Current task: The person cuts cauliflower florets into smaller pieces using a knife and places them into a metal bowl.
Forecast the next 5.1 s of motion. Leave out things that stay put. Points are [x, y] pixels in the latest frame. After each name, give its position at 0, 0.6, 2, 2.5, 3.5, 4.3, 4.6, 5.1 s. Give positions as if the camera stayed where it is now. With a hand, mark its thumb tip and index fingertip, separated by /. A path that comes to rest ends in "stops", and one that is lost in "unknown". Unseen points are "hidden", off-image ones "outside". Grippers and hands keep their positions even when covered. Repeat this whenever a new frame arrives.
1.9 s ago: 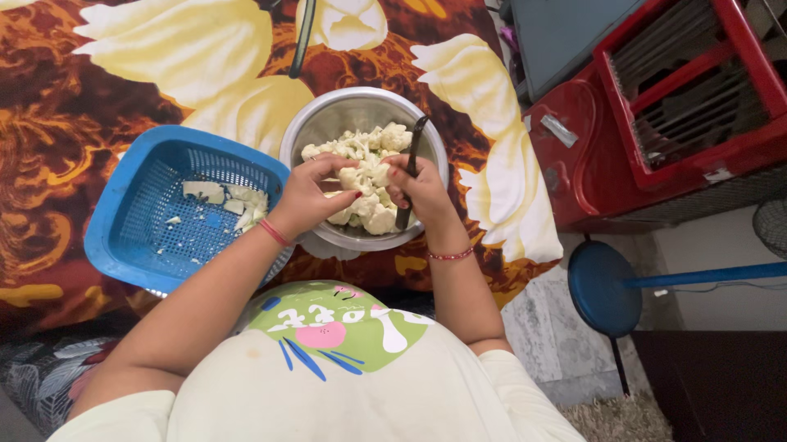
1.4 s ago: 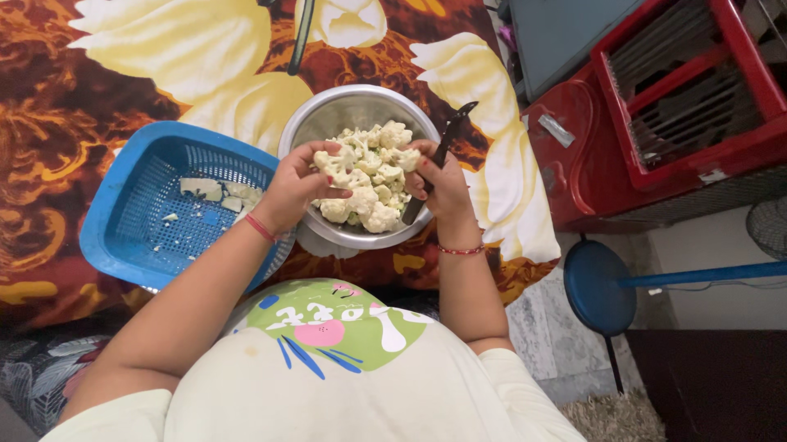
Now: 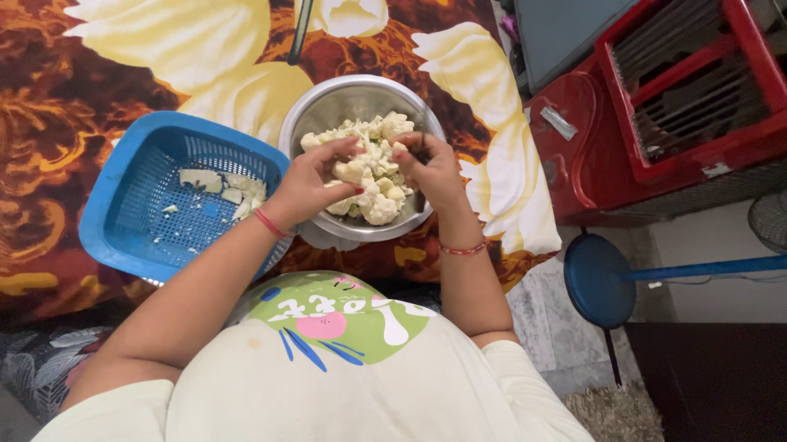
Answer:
black knife: [421, 153] [403, 169] [384, 148] [386, 144] [389, 143] [416, 134] [391, 154] [401, 153]
cauliflower floret: [350, 169] [357, 175] [362, 161] [366, 158] [369, 159] [351, 147] [363, 161] [365, 157]
left hand: [359, 191]/[357, 141] [363, 194]/[363, 142] [364, 174]/[368, 151] [365, 169]/[369, 150] [367, 167]/[373, 150] [349, 142]/[354, 125] [354, 142]/[363, 156] [373, 179]/[373, 136]
right hand: [396, 151]/[396, 145] [378, 168]/[375, 165] [381, 158]/[392, 159] [384, 154]/[394, 159] [388, 159]/[398, 150] [396, 144]/[425, 133] [367, 176]/[386, 143] [376, 167]/[379, 148]

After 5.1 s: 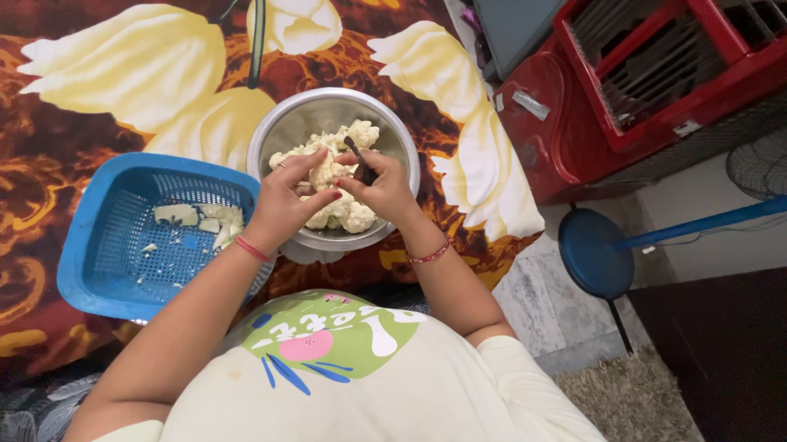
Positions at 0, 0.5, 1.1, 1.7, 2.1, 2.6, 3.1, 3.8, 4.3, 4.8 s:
black knife: [362, 163] [364, 161] [370, 142] [339, 164] [333, 166] [327, 167] [330, 164] [329, 184] [327, 177] [331, 163]
cauliflower floret: [325, 173] [328, 170] [328, 163] [323, 172] [317, 170] [310, 172] [320, 176] [315, 190] [315, 186] [296, 184]
left hand: [336, 194]/[329, 151] [331, 187]/[326, 150] [312, 169]/[319, 142] [314, 170]/[322, 160] [312, 169]/[316, 155] [306, 169]/[306, 148] [321, 189]/[319, 163] [307, 189]/[316, 167] [310, 188]/[319, 169] [312, 187]/[302, 158]
right hand: [337, 182]/[338, 161] [344, 171]/[341, 165] [356, 161]/[367, 135] [327, 184]/[341, 170] [326, 183]/[339, 172] [328, 172]/[336, 178] [326, 179]/[339, 175] [322, 188]/[340, 189] [322, 186]/[336, 186] [327, 167]/[336, 174]

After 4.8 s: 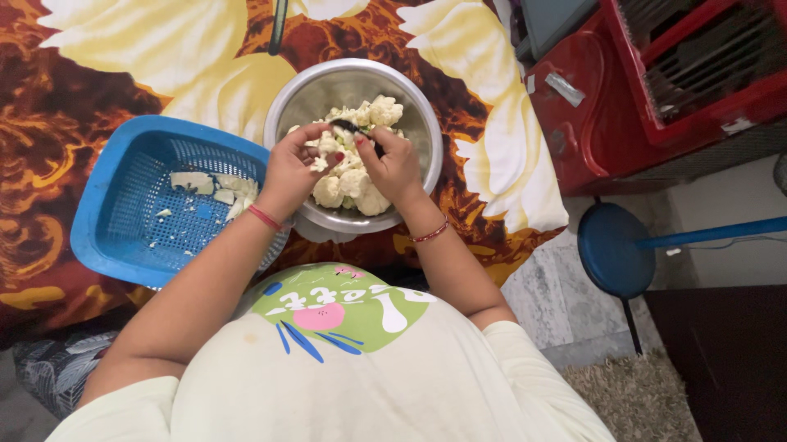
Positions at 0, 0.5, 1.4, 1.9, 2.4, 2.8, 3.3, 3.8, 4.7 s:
black knife: [362, 134] [374, 110] [405, 133] [389, 138] [378, 114] [390, 114] [339, 142] [308, 147] [344, 113]
steel bowl of cauliflower: [353, 145] [353, 145] [353, 145] [353, 145] [353, 145] [353, 145] [353, 145] [353, 145] [365, 131]
blue plastic colander: [177, 203] [177, 203] [177, 203] [177, 203] [177, 203] [177, 203] [177, 203] [247, 166] [77, 125]
perforated steel plate: hidden [279, 235] [279, 235] [279, 235] [279, 235] [279, 235] [279, 235] [256, 240] [137, 151]
small cauliflower floret: hidden [345, 124] [361, 127] [358, 134] hidden hidden hidden hidden hidden
left hand: [340, 157]/[331, 127] [340, 139]/[340, 115] [345, 133]/[354, 114] [345, 130]/[351, 129] [325, 128]/[331, 104] [327, 145]/[319, 138] [289, 163]/[272, 152] [186, 155]/[179, 149] [8, 138]/outside
right hand: [358, 138]/[365, 146] [359, 123]/[372, 129] [386, 119]/[378, 115] [357, 142]/[354, 123] [369, 131]/[373, 102] [380, 134]/[396, 129] [324, 163]/[337, 137] [301, 169]/[312, 144] [329, 136]/[342, 121]

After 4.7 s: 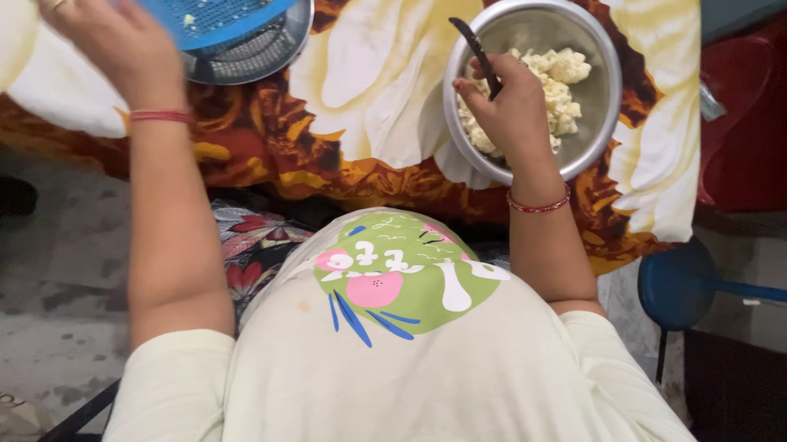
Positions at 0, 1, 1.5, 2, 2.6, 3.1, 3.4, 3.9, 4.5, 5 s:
black knife: [482, 61] [483, 61] [453, 59] [453, 85] [468, 167] [465, 167] [501, 153] [419, 77] [425, 77] [430, 73]
steel bowl of cauliflower: [532, 93] [406, 75] [349, 73] [361, 81] [378, 82] stops
blue plastic colander: [197, 10] [182, 1] stops
perforated steel plate: [240, 52] [194, 50] stops
large cauliflower floret: [510, 148] [510, 148] [336, 115] [360, 79] [460, 126] [445, 109] [423, 102] [383, 101] [387, 97] [393, 88]
left hand: [129, 8]/outside [310, 46]/[306, 11] [336, 146]/[351, 94] [345, 107]/[351, 66] [435, 143]/[445, 106] [415, 119]/[420, 85] [400, 108]/[406, 70] [368, 107]/[375, 70] [367, 106]/[381, 70] [367, 92]/[388, 57]
right hand: [457, 85]/[475, 71] [479, 90]/[491, 73] [444, 88]/[462, 60] [442, 106]/[450, 74] [457, 188]/[465, 177] [458, 183]/[468, 169] [482, 170]/[490, 159] [401, 115]/[414, 82] [400, 111]/[411, 88] [399, 113]/[411, 63]

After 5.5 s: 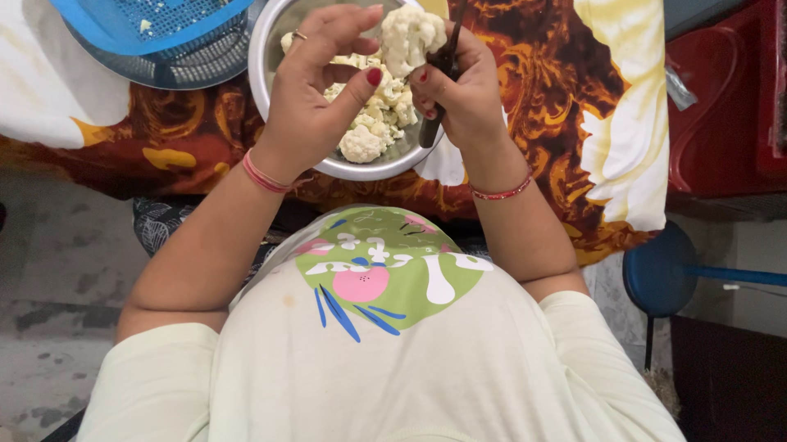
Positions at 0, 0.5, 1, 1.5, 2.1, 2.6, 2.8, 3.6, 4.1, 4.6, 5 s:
black knife: [444, 64] [435, 74] [423, 53] [428, 54] [373, 35] outside outside outside outside outside outside
large cauliflower floret: [411, 38] [409, 57] [390, 62] [382, 66] [345, 49] outside outside outside outside outside outside
left hand: [376, 76]/[371, 27] [397, 100]/[388, 36] [393, 101]/[381, 33] [391, 104]/[357, 23] [362, 70]/outside outside outside outside outside outside outside
right hand: [421, 70]/[415, 45] [415, 85]/[405, 49] [393, 95]/[407, 37] [406, 93]/[412, 52] [362, 75]/[387, 51] outside outside outside outside outside outside

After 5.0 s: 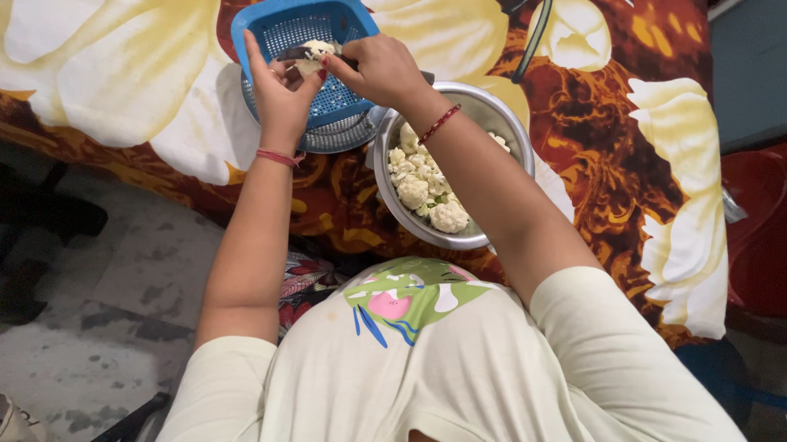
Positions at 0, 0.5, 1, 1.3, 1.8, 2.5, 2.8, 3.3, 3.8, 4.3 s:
black knife: [338, 58] [380, 41] [417, 84] [442, 150] [434, 179] [444, 184] [439, 185] [428, 192] [444, 173] [436, 178]
steel bowl of cauliflower: [454, 166] [454, 166] [440, 164] [414, 169] stops
large cauliflower floret: [312, 59] [295, 68] [372, 101] [417, 156] [428, 183] [422, 187] [426, 192] [425, 181] [429, 186] [434, 184]
left hand: [320, 71]/[248, 32] [305, 79]/[239, 27] [359, 108]/[368, 86] [396, 149]/[417, 138] [418, 187]/[422, 166] [411, 196]/[417, 168] [416, 201]/[422, 176] [420, 188]/[420, 165] [415, 191]/[424, 169] [415, 190]/[424, 179]
right hand: [329, 60]/[359, 75] [353, 49]/[400, 60] [429, 95]/[425, 102] [416, 184]/[445, 168] [426, 199]/[443, 205] [422, 209]/[449, 207] [420, 210]/[449, 207] [423, 199]/[443, 214] [419, 204]/[447, 191] [427, 199]/[434, 188]

